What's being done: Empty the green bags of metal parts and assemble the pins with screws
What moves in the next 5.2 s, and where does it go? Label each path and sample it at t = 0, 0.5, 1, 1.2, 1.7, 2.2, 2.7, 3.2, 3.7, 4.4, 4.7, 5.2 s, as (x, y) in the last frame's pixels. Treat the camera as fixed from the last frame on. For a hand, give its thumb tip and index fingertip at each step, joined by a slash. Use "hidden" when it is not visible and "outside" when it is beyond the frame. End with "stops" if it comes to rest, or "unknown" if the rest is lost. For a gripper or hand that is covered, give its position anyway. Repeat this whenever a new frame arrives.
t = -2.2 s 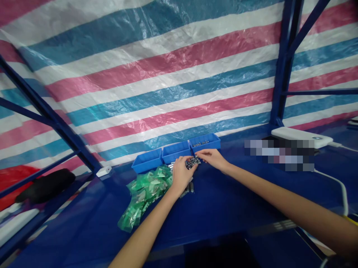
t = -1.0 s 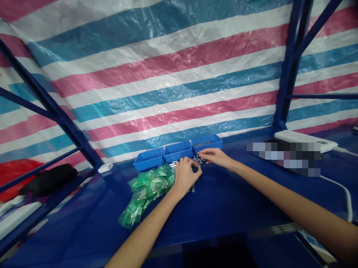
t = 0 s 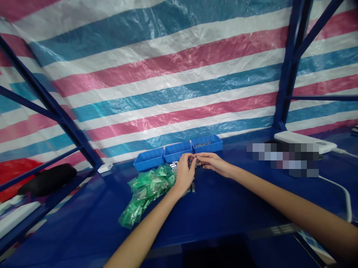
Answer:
small metal screw: (195, 156) (205, 150) (208, 149) hidden hidden hidden hidden hidden hidden hidden hidden hidden
small metal screw: hidden hidden hidden hidden (201, 162) (202, 161) (203, 162) (202, 162) (202, 162) (198, 157) stops
left hand: (195, 159)/(195, 158) (199, 165)/(201, 162) (203, 168)/(205, 168) (203, 169)/(205, 168) (198, 166)/(200, 166) (201, 164)/(201, 162) (206, 167)/(208, 168) (197, 161)/(201, 163) (199, 168)/(203, 170) (191, 157)/(195, 159) (195, 158)/(196, 156) (196, 158)/(199, 160)
right hand: (198, 159)/(194, 156) (204, 150)/(204, 151) (208, 152)/(208, 150) (207, 145)/(206, 136) (206, 163)/(202, 161) (207, 162)/(202, 161) (208, 162)/(203, 162) (208, 163)/(203, 163) (208, 162)/(203, 163) (201, 155)/(200, 150) (199, 157)/(195, 152) (198, 162)/(193, 154)

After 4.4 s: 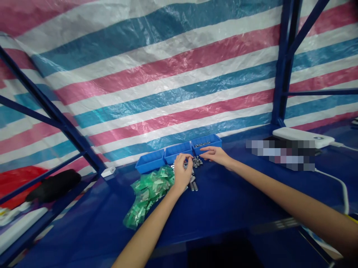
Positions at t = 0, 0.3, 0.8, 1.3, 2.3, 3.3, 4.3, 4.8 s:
small metal screw: hidden hidden hidden hidden hidden (197, 166) (198, 159) (197, 158)
left hand: (191, 158)/(194, 159) (195, 158)/(196, 156) (196, 158)/(199, 160) (199, 161)/(198, 163) (198, 166)/(198, 167) (196, 169)/(197, 167) (192, 171)/(194, 164) (197, 160)/(195, 161)
right hand: (201, 155)/(200, 150) (198, 157)/(194, 152) (197, 162)/(192, 155) (197, 157)/(196, 161) (206, 146)/(203, 142) (199, 167)/(197, 166) (200, 162)/(199, 161) (198, 156)/(197, 156)

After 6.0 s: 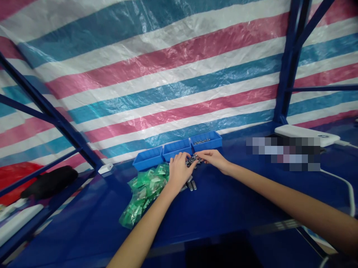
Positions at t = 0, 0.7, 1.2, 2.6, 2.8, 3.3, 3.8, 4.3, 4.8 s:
small metal screw: (195, 154) (203, 150) hidden hidden hidden hidden hidden hidden hidden
left hand: (197, 161)/(191, 159) (195, 165)/(194, 166) (196, 164)/(194, 165) (191, 166)/(190, 163) (191, 166)/(190, 164) (194, 167)/(193, 166) (197, 168)/(198, 170) (200, 171)/(202, 168) (203, 172)/(205, 173)
right hand: (197, 154)/(195, 155) (203, 149)/(203, 151) (203, 147)/(201, 138) (203, 149)/(201, 151) (204, 147)/(204, 151) (202, 151)/(203, 155) (203, 152)/(202, 153) (202, 151)/(202, 154) (204, 147)/(203, 146)

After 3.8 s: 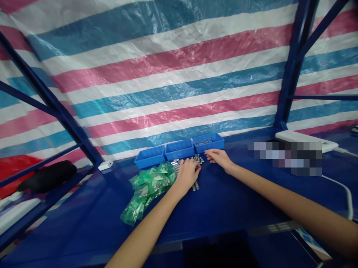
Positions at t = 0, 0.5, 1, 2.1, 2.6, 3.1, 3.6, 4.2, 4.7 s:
small metal screw: hidden hidden hidden (198, 156) (197, 155) (205, 149) (205, 147) (210, 144) hidden
left hand: (200, 168)/(200, 170) (203, 171)/(204, 168) (205, 172)/(207, 173) (197, 157)/(198, 153) (198, 158)/(198, 152) (198, 165)/(201, 163) (201, 168)/(203, 167) (202, 169)/(203, 168) (200, 165)/(200, 165)
right hand: (206, 152)/(205, 154) (205, 152)/(205, 154) (207, 148)/(205, 146) (199, 160)/(195, 154) (199, 157)/(195, 156) (207, 149)/(205, 151) (208, 150)/(205, 149) (212, 146)/(209, 145) (202, 160)/(199, 161)

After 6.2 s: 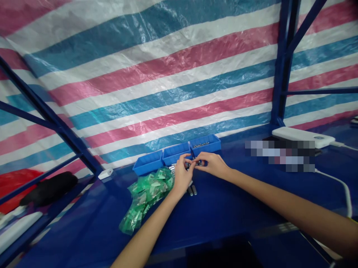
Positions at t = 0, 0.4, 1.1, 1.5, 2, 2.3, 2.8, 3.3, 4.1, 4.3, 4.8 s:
small metal screw: (193, 162) (194, 159) (193, 160) (195, 161) (203, 154) (202, 153) (203, 152) hidden hidden hidden hidden
left hand: (194, 162)/(191, 155) (193, 160)/(192, 156) (193, 160)/(192, 156) (190, 159)/(190, 156) (198, 171)/(199, 167) (198, 172)/(199, 168) (198, 173)/(200, 171) (197, 172)/(199, 175) (195, 167)/(195, 162) (195, 167)/(195, 161) (195, 164)/(195, 159)
right hand: (196, 167)/(193, 163) (196, 161)/(196, 160) (195, 162)/(194, 160) (196, 163)/(196, 162) (203, 155)/(205, 154) (204, 155)/(202, 154) (205, 154)/(203, 152) (203, 146)/(201, 138) (195, 163)/(193, 161) stops

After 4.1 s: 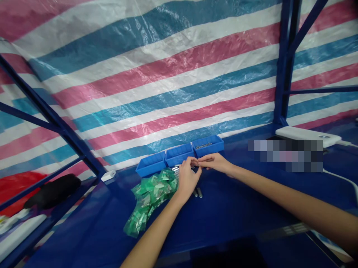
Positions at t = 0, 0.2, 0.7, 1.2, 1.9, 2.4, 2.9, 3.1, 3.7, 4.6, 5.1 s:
left hand: (199, 168)/(199, 163) (200, 168)/(199, 162) (199, 165)/(199, 159) (198, 162)/(199, 158) (206, 167)/(207, 157) (225, 186)/(231, 184) (221, 185)/(224, 185) (220, 185)/(223, 185) (206, 175)/(202, 170) (211, 179)/(212, 173) (201, 171)/(203, 171)
right hand: (199, 164)/(196, 162) (199, 164)/(198, 160) (199, 161)/(197, 162) (199, 165)/(197, 164) (202, 156)/(200, 157) (205, 147)/(203, 141) (210, 153)/(205, 147) (210, 153)/(204, 147) (203, 168)/(198, 157) (204, 161)/(200, 147) (202, 166)/(199, 157)

